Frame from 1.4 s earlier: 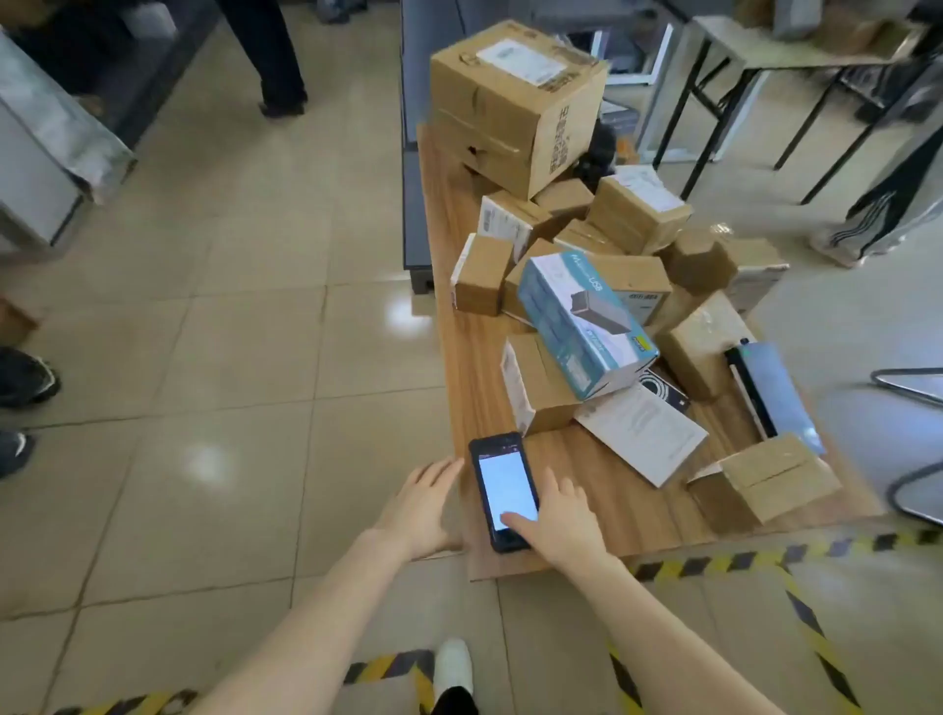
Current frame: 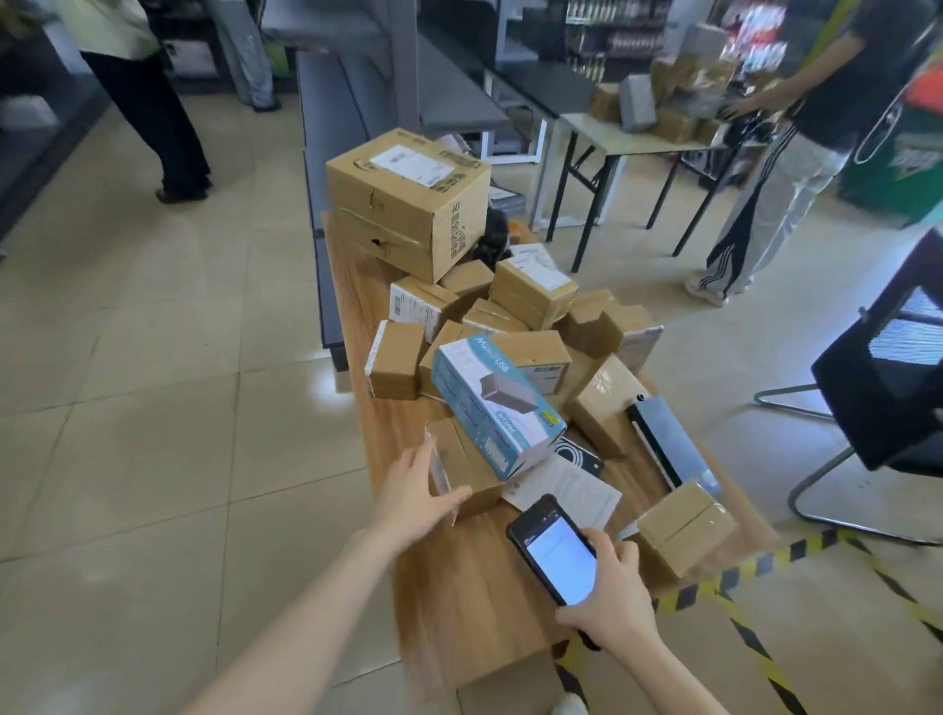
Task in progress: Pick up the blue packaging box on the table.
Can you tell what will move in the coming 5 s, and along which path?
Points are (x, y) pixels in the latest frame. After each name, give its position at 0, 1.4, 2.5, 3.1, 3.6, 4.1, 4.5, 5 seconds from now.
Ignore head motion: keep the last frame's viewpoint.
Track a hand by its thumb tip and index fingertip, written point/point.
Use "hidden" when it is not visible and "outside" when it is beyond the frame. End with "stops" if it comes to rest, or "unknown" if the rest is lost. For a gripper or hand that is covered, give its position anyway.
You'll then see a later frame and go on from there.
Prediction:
black handheld scanner phone: (558, 557) (540, 411) (550, 418) (544, 432) (549, 437) (535, 422) (520, 404) (517, 411)
blue packaging box: (497, 402) (440, 412) (429, 436) (440, 433) (424, 457) (397, 444) (384, 435) (373, 441)
left hand: (472, 485)/(434, 431) (464, 399)/(424, 378) (422, 445)/(403, 406) (454, 469)/(414, 394) (470, 512)/(420, 446) (388, 503)/(378, 426) (336, 494)/(361, 414) (333, 509)/(347, 423)
right hand: (547, 615)/(583, 529) (539, 456)/(551, 390) (561, 463)/(556, 385) (554, 475)/(551, 397) (564, 482)/(557, 405) (553, 460)/(535, 384) (535, 430)/(514, 360) (534, 446)/(513, 370)

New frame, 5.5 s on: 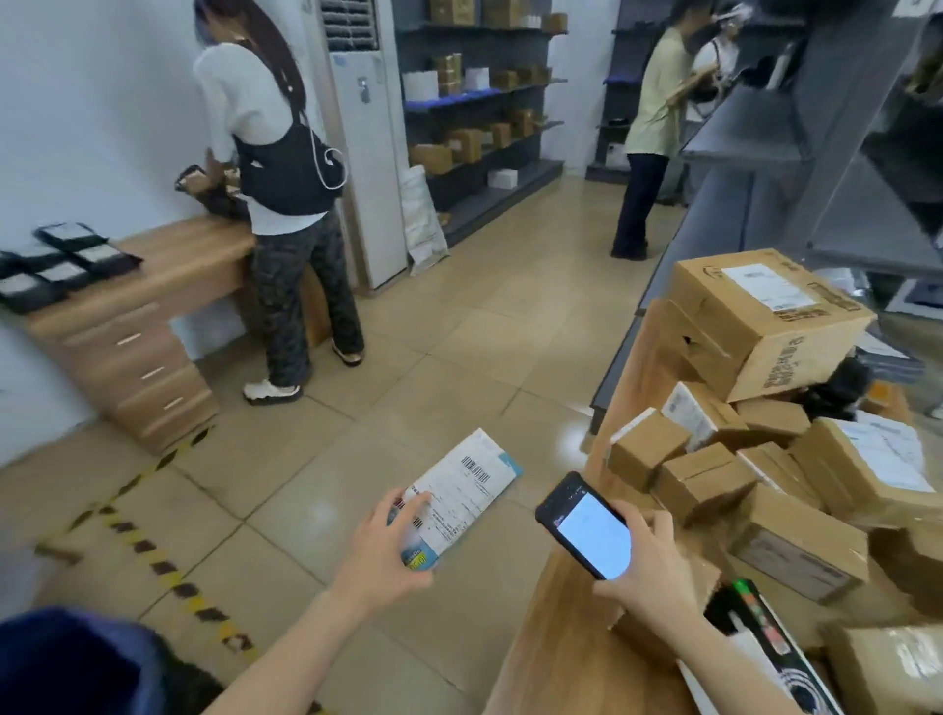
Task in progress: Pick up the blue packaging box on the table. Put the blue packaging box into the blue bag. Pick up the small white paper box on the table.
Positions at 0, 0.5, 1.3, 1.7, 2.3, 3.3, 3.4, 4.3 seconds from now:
black handheld scanner phone: (589, 531) (312, 655) outside outside outside (105, 597) (161, 560) (612, 455)
blue packaging box: (454, 497) outside outside outside outside outside outside hidden
left hand: (435, 570)/(428, 491) outside outside outside outside (9, 707)/(16, 692) (67, 644)/(75, 633) (543, 428)/(556, 419)
right hand: (583, 590)/(612, 505) outside/(327, 606) outside outside outside (100, 638)/(129, 568) (152, 603)/(186, 532) (581, 468)/(648, 453)

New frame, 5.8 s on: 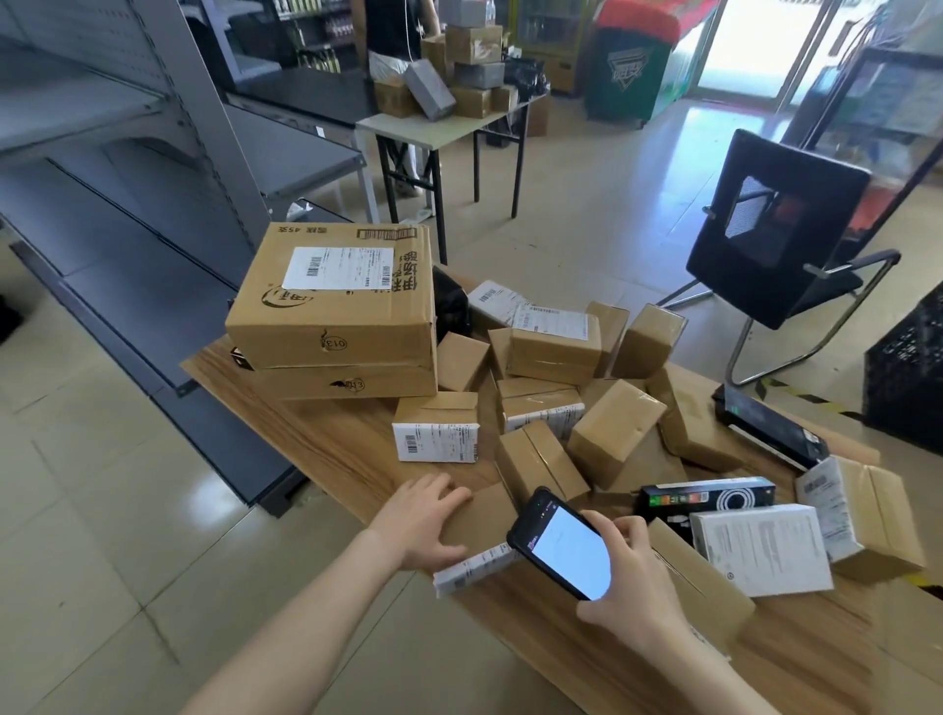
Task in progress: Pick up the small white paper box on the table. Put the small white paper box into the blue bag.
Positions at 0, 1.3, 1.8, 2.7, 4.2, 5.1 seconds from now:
black handheld scanner phone: (564, 548) (514, 520) (562, 552) outside hidden hidden
small cardboard box with white label: (479, 540) (441, 509) (462, 522) outside outside outside
left hand: (472, 546)/(470, 487) (427, 539)/(416, 478) (435, 555)/(434, 490) outside unknown
right hand: (569, 606)/(583, 510) (530, 553)/(513, 463) (586, 592)/(564, 492) outside unknown

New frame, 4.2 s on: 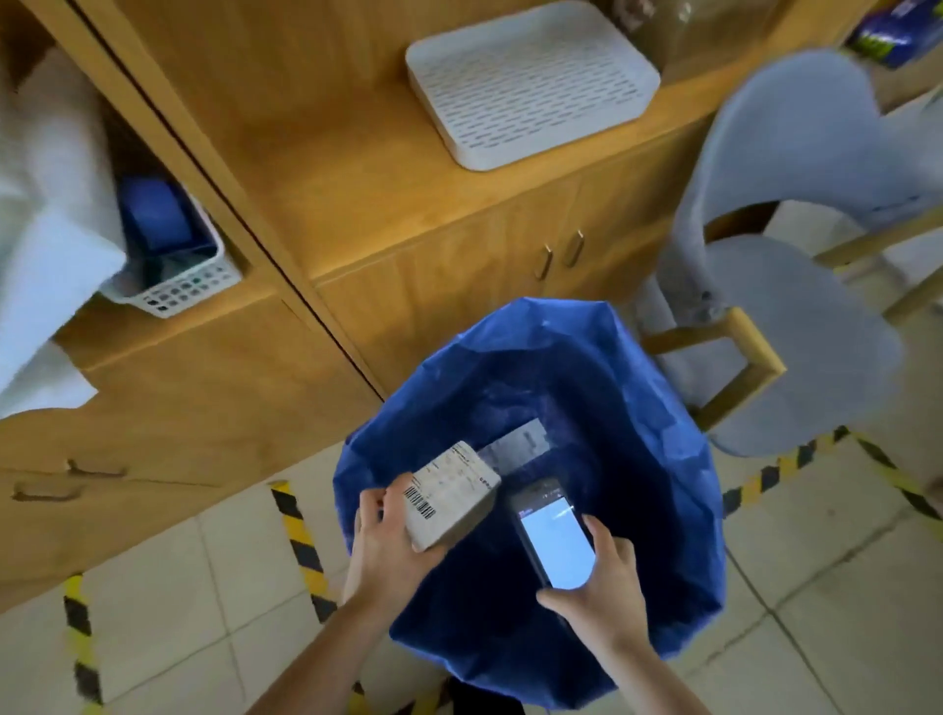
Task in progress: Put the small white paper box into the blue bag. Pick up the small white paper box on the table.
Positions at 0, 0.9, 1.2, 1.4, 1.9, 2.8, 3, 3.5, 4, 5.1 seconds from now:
black handheld scanner phone: (554, 538) (553, 488) (545, 500) (508, 528) outside hidden hidden hidden hidden hidden
small cardboard box with white label: (446, 495) (502, 422) stops
left hand: (450, 543)/(410, 470) (474, 486)/(458, 430) (440, 500)/(424, 451) (374, 535)/(359, 482) outside unknown
right hand: (540, 598)/(578, 517) (546, 528)/(573, 474) (538, 549)/(566, 481) (503, 592)/(530, 500) outside unknown

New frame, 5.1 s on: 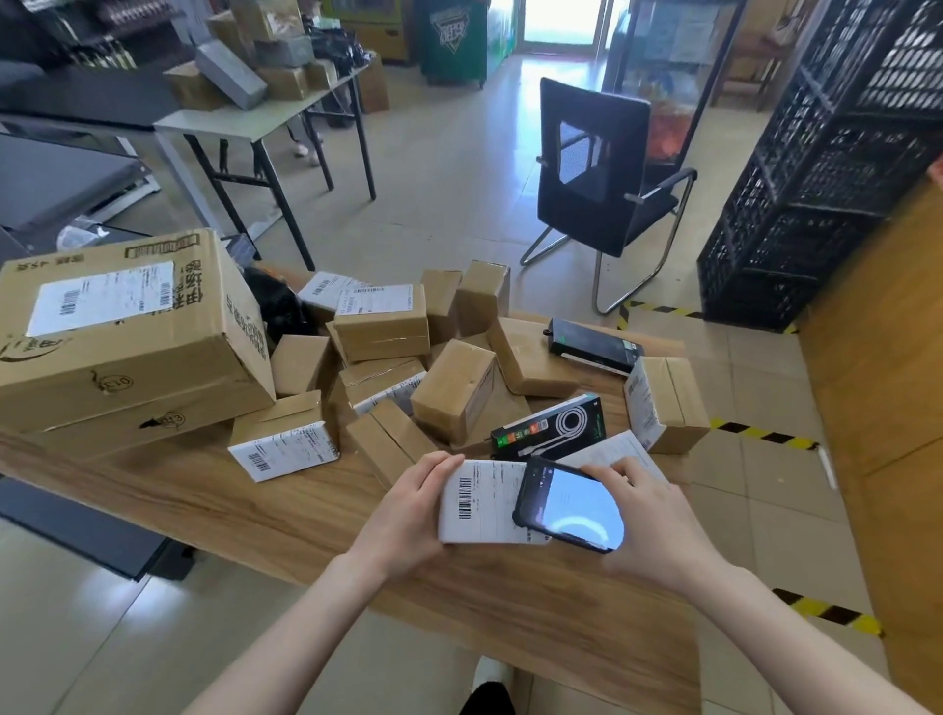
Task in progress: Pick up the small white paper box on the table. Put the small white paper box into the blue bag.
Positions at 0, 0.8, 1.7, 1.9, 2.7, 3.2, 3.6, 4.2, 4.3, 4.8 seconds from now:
black handheld scanner phone: (572, 507) outside hidden hidden outside outside outside hidden hidden hidden
small cardboard box with white label: (491, 501) outside hidden hidden outside outside outside outside outside hidden
left hand: (463, 540)/(462, 452) outside/(937, 640) unknown
right hand: (594, 554)/(579, 460) outside unknown

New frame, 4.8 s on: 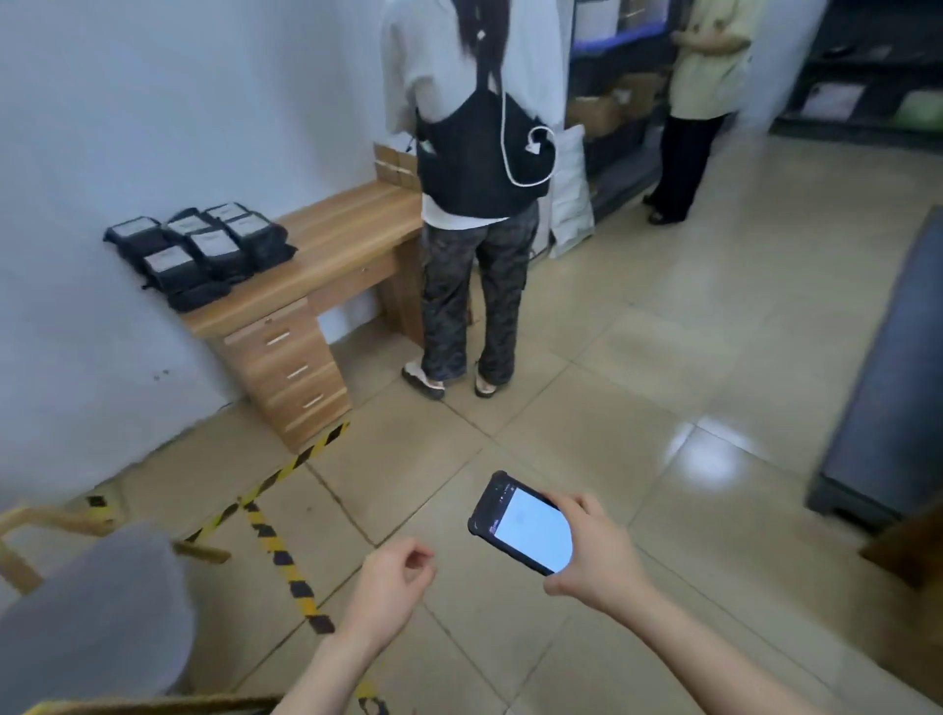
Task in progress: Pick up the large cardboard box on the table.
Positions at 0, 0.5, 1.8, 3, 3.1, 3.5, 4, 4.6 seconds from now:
black handheld scanner phone: (526, 526) (845, 502) outside outside outside outside outside hidden
left hand: (429, 569)/(434, 564) (724, 446)/(724, 444) outside outside outside outside outside outside
right hand: (547, 581)/(537, 490) (827, 549)/(877, 487) outside outside outside outside outside unknown

